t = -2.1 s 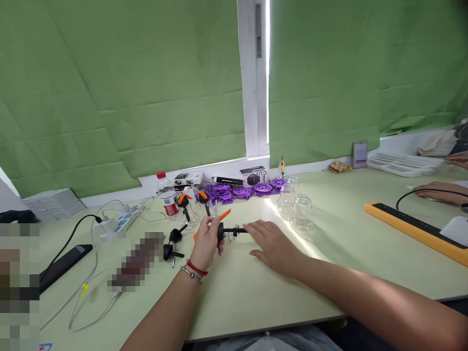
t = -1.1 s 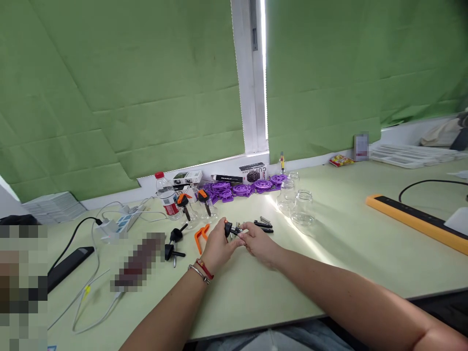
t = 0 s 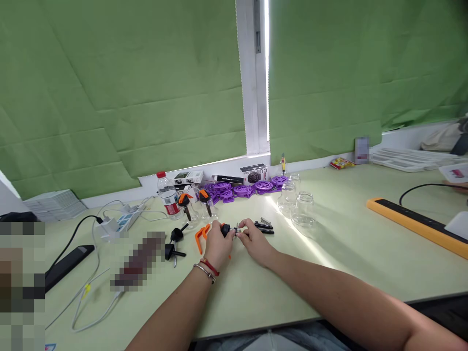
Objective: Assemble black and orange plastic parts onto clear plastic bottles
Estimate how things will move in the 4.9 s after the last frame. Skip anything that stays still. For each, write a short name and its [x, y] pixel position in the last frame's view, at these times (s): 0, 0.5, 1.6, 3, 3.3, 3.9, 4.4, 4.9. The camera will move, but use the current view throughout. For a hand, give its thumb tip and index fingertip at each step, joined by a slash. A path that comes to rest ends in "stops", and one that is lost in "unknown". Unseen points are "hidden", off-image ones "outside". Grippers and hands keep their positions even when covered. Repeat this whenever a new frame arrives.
black pump cap with metal spout: [224, 230] [225, 229] hidden hidden hidden [228, 217] [226, 227] [222, 228]
black plastic pump tube: [238, 232] [238, 231] [240, 230] [244, 229] [243, 228] [242, 230] [264, 235] [266, 235]
left hand: [232, 229]/[225, 232] [232, 229]/[225, 231] [249, 241]/[234, 218] [244, 231]/[234, 221] [248, 232]/[234, 220] [250, 235]/[234, 224] [223, 230]/[222, 228] [235, 230]/[232, 221]
right hand: [239, 233]/[239, 231] [240, 233]/[240, 229] [240, 236]/[240, 223] [256, 231]/[242, 223] [257, 230]/[245, 220] [248, 233]/[249, 240] [271, 235]/[276, 239] [272, 233]/[281, 235]

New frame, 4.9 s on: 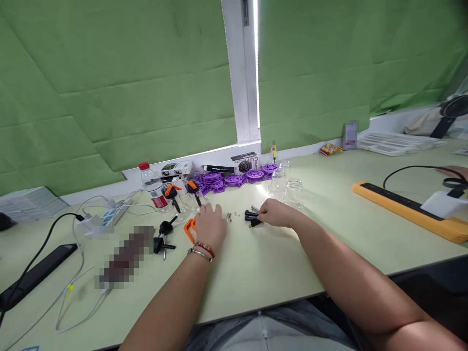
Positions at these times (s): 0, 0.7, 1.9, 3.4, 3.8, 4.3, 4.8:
left hand: [224, 220]/[222, 212] [238, 229]/[238, 234] [235, 240]/[235, 237] [239, 203]/[239, 204] [208, 222]/[203, 218] [211, 216]/[210, 214] [208, 211]/[211, 207]
right hand: [261, 221]/[270, 223] [261, 225]/[267, 227] [266, 204]/[263, 206] [265, 210]/[264, 213] [264, 211]/[265, 214] [246, 213]/[243, 212] [226, 213]/[224, 215]

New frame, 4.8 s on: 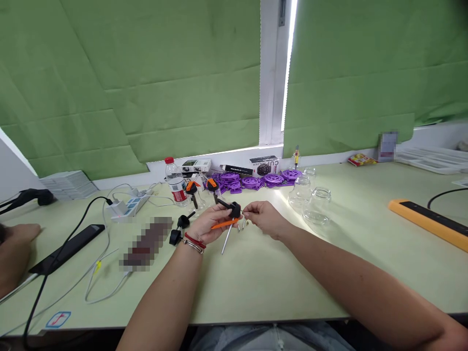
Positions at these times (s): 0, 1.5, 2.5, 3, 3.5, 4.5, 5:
black pump cap with metal spout: [235, 210] [209, 203] [189, 216] [181, 221] stops
orange plastic lever: [224, 224] [218, 235] [213, 225] [222, 225] [214, 226] hidden hidden
black pump cap with metal spout: [211, 184] [211, 184] [211, 184] [211, 184] [211, 184] [231, 202] [223, 218]
orange plastic lever: [212, 182] [212, 182] [212, 182] [212, 182] [212, 182] [245, 198] [238, 220]
black plastic pump tube: [216, 197] [216, 197] [216, 197] [216, 197] [216, 197] [241, 233] [223, 253]
clear plastic bottle: [216, 198] [216, 198] [216, 198] [216, 198] [216, 198] [244, 236] [225, 255]
left hand: [230, 209]/[233, 206] [209, 204]/[206, 200] [203, 219]/[200, 217] [220, 228]/[219, 234] [211, 211]/[212, 206] [230, 209]/[235, 191] [234, 208]/[235, 211]
right hand: [246, 214]/[244, 215] [217, 225]/[222, 230] [213, 225]/[214, 225] [220, 219]/[223, 221] [220, 220]/[223, 219] [272, 189]/[263, 195] [256, 205]/[256, 208]

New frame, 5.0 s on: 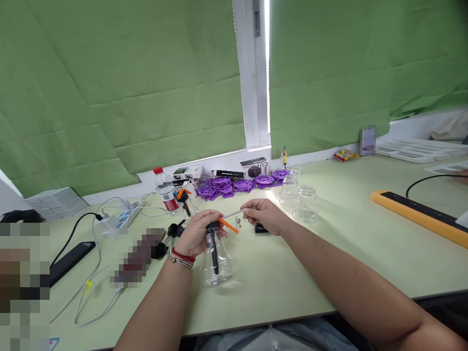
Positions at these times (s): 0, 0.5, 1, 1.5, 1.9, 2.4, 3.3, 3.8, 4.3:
black pump cap with metal spout: [212, 225] [212, 229] [212, 229] [205, 225] [203, 224] [204, 219] [225, 244] [212, 238] [217, 237]
orange plastic lever: [227, 225] [226, 229] [226, 229] [219, 223] [217, 220] [208, 201] [231, 226] [211, 221] [214, 222]
black plastic pump tube: [215, 259] [214, 260] [213, 259] [212, 253] [212, 250] [228, 223] [256, 254] [234, 229] [237, 227]
clear plastic bottle: [216, 261] [214, 260] [213, 259] [213, 252] [212, 250] [228, 225] [257, 257] [254, 229] [335, 193]
left hand: [222, 214]/[223, 216] [219, 219]/[220, 221] [218, 219]/[219, 222] [211, 215]/[211, 218] [208, 214]/[208, 216] [200, 204]/[204, 216] [222, 231]/[225, 246] [207, 223]/[217, 237] [219, 223]/[217, 234]
right hand: [243, 209]/[244, 212] [239, 213]/[242, 217] [238, 214]/[243, 218] [247, 223]/[243, 226] [243, 221]/[240, 223] [233, 213]/[233, 221] [266, 251]/[255, 236] [276, 237]/[263, 237] [327, 203]/[343, 198]

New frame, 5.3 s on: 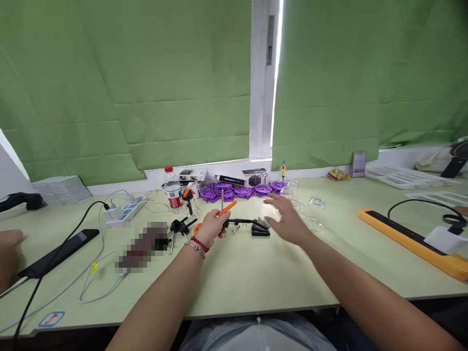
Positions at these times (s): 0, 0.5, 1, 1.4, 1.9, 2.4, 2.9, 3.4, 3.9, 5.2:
black pump cap with metal spout: [224, 223] [224, 223] [221, 213] [219, 207] [225, 216] [228, 216] [228, 216] [229, 220] stops
orange plastic lever: [227, 209] [226, 212] [222, 206] [216, 213] hidden hidden hidden hidden hidden hidden
black plastic pump tube: [244, 221] [235, 226] [240, 219] [235, 220] [236, 223] [235, 228] stops
left hand: [232, 212]/[226, 218] [226, 210]/[228, 219] [236, 221]/[219, 204] [234, 219]/[220, 202] [237, 225]/[228, 213] [239, 241]/[229, 215] [242, 235]/[229, 215] [240, 235]/[230, 220] [242, 236]/[230, 221] [241, 236]/[230, 224]
right hand: [268, 216]/[265, 203] [240, 227]/[235, 229] [242, 219]/[239, 223] [239, 218]/[236, 229] [237, 225]/[238, 233] [233, 229]/[236, 236] [238, 227]/[238, 235] [242, 230]/[234, 229] [244, 231]/[240, 238] [246, 233]/[242, 239]

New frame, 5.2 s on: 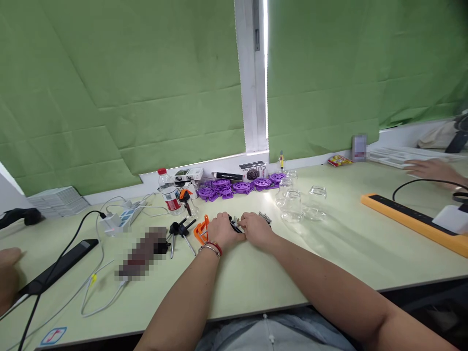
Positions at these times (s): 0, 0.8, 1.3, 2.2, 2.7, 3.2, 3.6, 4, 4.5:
black pump cap with metal spout: [230, 219] [229, 220] [227, 216] [204, 207] [203, 208] [215, 208] [219, 222] [222, 223] [217, 226]
black plastic pump tube: [237, 228] [237, 229] [236, 227] [221, 218] [222, 219] [232, 220] [254, 226] [256, 234] [257, 233]
left hand: [242, 234]/[230, 222] [241, 234]/[229, 222] [246, 235]/[227, 216] [230, 222]/[212, 201] [229, 222]/[211, 201] [237, 231]/[223, 203] [226, 230]/[223, 222] [226, 232]/[225, 218] [250, 238]/[250, 240]
right hand: [247, 230]/[243, 237] [246, 229]/[241, 234] [256, 214]/[249, 216] [241, 226]/[240, 232] [248, 226]/[238, 227] [234, 225]/[240, 235] [260, 231]/[256, 226] [265, 236]/[266, 237] [265, 237]/[266, 237]

